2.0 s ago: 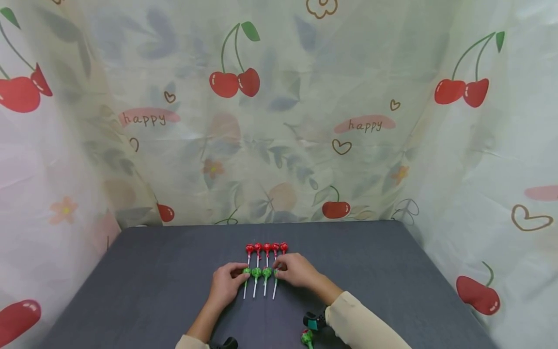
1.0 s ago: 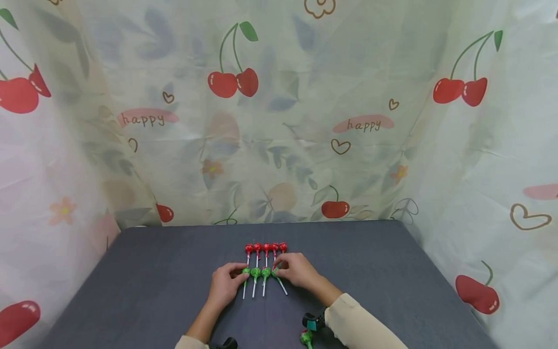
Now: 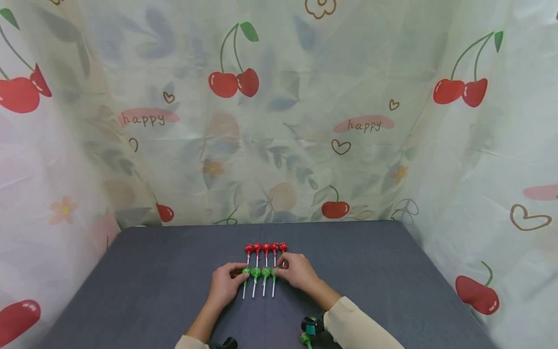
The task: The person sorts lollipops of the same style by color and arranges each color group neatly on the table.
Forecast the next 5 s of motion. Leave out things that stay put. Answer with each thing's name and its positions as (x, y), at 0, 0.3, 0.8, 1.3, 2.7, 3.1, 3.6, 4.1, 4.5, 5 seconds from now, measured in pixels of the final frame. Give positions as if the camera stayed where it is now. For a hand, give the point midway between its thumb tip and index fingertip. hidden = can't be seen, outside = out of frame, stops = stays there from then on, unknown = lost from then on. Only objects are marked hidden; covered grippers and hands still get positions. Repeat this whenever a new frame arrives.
green lollipop: hidden hidden (317, 323) (317, 323) (312, 304) (301, 282) (291, 273) (287, 275) stops
right hand: (277, 266) (277, 265) (284, 277) (296, 298) (308, 298) (298, 277) (290, 266) (286, 267) stops

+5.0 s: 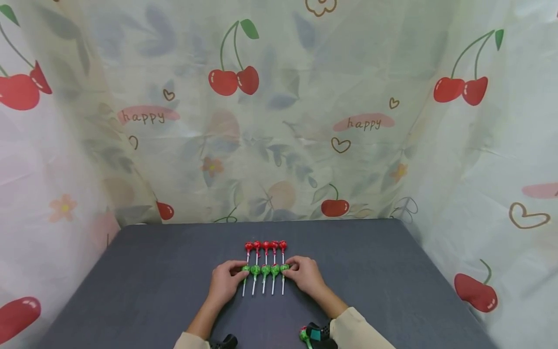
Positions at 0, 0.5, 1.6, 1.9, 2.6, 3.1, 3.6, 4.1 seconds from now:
right hand: (284, 265) (285, 264) (284, 264) (287, 262) (288, 288) (296, 317) (303, 331) (301, 321)

